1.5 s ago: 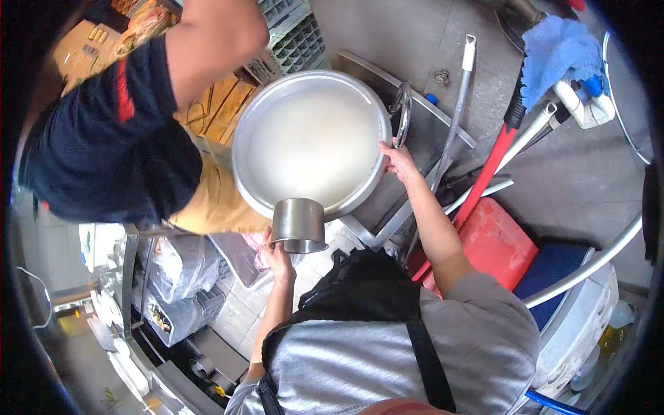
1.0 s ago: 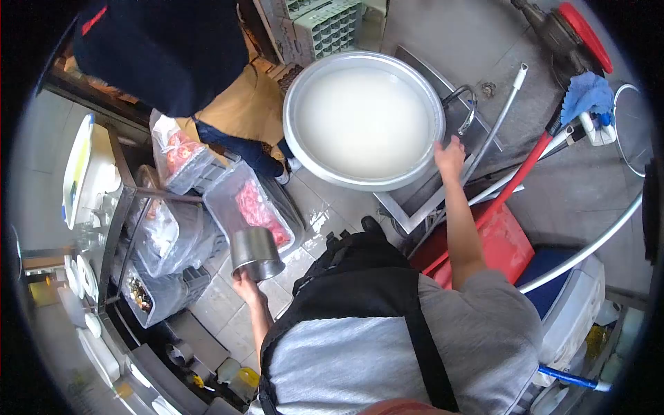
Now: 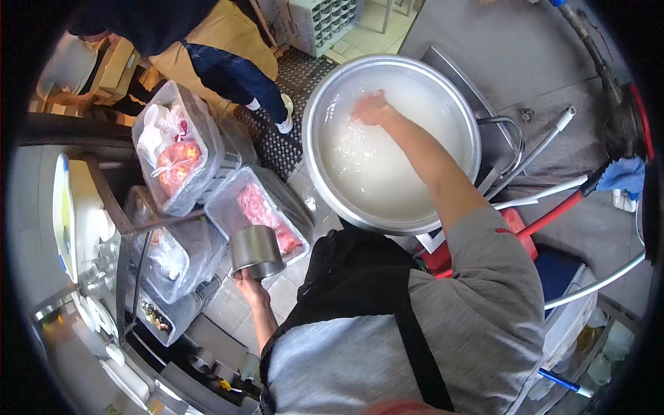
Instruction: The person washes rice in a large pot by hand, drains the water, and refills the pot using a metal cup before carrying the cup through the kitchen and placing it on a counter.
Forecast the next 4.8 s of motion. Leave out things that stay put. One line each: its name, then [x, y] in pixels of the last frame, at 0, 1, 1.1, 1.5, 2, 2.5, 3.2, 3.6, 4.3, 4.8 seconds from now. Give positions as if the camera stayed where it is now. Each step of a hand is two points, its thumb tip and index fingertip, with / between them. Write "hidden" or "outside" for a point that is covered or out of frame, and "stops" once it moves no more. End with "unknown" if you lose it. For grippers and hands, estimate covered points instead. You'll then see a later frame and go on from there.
stainless steel cup: [256, 251] [243, 203] [246, 206] [247, 199] [240, 147] [234, 90] [247, 96] [243, 86] [252, 98] [254, 100]
left hand: [244, 266]/[244, 265] [227, 212]/[230, 212] [228, 214]/[231, 214] [229, 209]/[231, 208] [220, 152]/[224, 150] [217, 100]/[221, 87] [230, 103]/[233, 95] [230, 89]/[232, 82] [235, 102]/[241, 92] [239, 104]/[243, 90]
right hand: [365, 117]/[356, 118] [383, 190]/[373, 179] [384, 173]/[369, 167] [391, 118]/[380, 113] [430, 132]/[428, 122] [401, 170]/[406, 154] [409, 141]/[411, 133] [379, 142]/[383, 131] [414, 185]/[419, 173] [380, 126]/[383, 126]

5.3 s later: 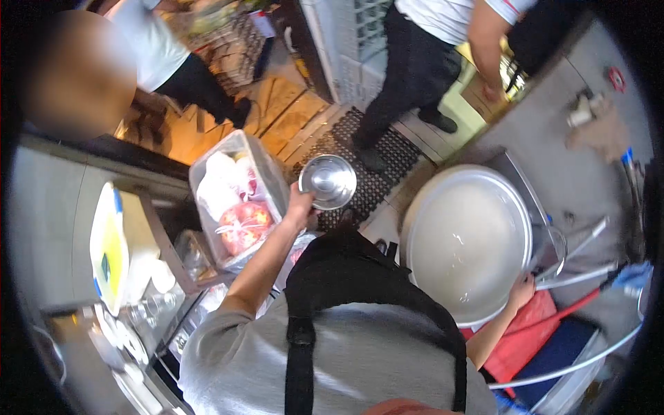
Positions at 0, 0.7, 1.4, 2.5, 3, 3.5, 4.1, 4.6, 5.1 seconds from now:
stainless steel cup: [327, 183] [296, 145] [271, 114] [185, 155] [171, 122] [159, 116] [136, 119] [120, 122] [111, 140]
left hand: [314, 193]/[306, 183] [287, 157]/[290, 150] [263, 122]/[253, 124] [193, 152]/[191, 158] [179, 117]/[177, 123] [167, 110]/[165, 117] [141, 113]/[141, 118] [122, 116]/[123, 122] [109, 138]/[112, 141]
right hand: [522, 277]/[528, 271] [487, 232]/[480, 242] [456, 137]/[463, 133] [266, 66]/[269, 67] [256, 35]/[258, 38] [212, 34]/[214, 36] [240, 46]/[241, 46] [176, 69]/[177, 69] [131, 95]/[132, 96]

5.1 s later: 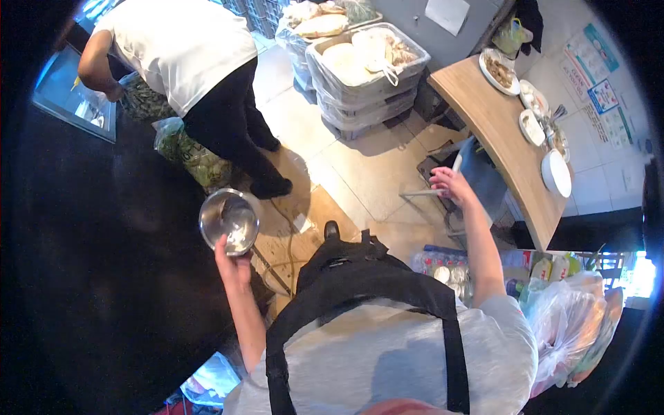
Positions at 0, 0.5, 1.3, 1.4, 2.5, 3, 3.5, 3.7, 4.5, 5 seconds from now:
stainless steel cup: [230, 221] [272, 43] [262, 6] [259, 8] [253, 7] [231, 25] [215, 85] [216, 91] outside [171, 19]
left hand: [222, 235]/[227, 229] [264, 52]/[271, 56] [258, 9]/[261, 15] [256, 10]/[259, 15] [251, 8]/[254, 14] [228, 28]/[232, 31] [216, 88]/[216, 91] [216, 92]/[218, 96] outside [165, 19]/[171, 23]
right hand: [438, 174]/[435, 173] [429, 123]/[425, 125] [358, 38]/[356, 42] [362, 41]/[360, 45] [373, 35]/[371, 38] [390, 37]/[387, 39] [374, 6]/[371, 8] outside outside outside

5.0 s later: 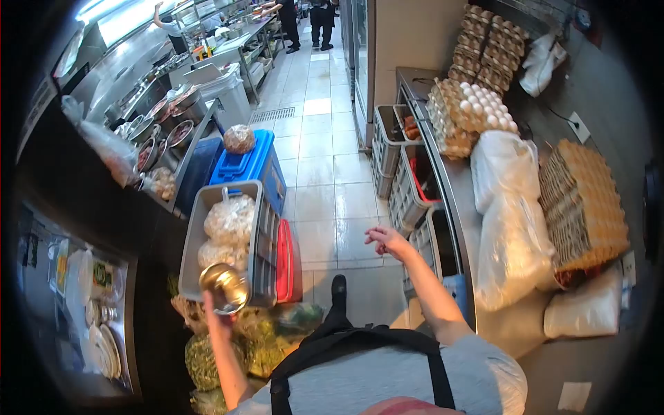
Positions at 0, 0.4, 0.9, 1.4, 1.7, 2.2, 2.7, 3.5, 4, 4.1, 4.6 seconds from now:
stainless steel cup: [224, 287] [238, 142] [263, 80] [288, 36] [298, 31] [281, 26] [300, 12] [317, 8] [314, 9] [313, 9] [326, 7]
left hand: [206, 291]/[223, 290] [225, 145]/[237, 152] [256, 77]/[261, 83] [283, 36]/[286, 39] [292, 29]/[295, 33] [277, 24]/[277, 28] [296, 10]/[297, 13] [308, 7]/[308, 9] [291, 28]/[290, 29] [292, 27]/[291, 28] [313, 12]/[313, 13]
right hand: [373, 238]/[369, 239] [405, 219]/[406, 224] [349, 75]/[347, 81] [350, 64]/[349, 71] [335, 45]/[334, 47] [319, 35]/[320, 36] [320, 16]/[319, 14] [318, 8]/[319, 8] [315, 9]/[316, 9] [315, 9]/[316, 9] [326, 7]/[327, 7]

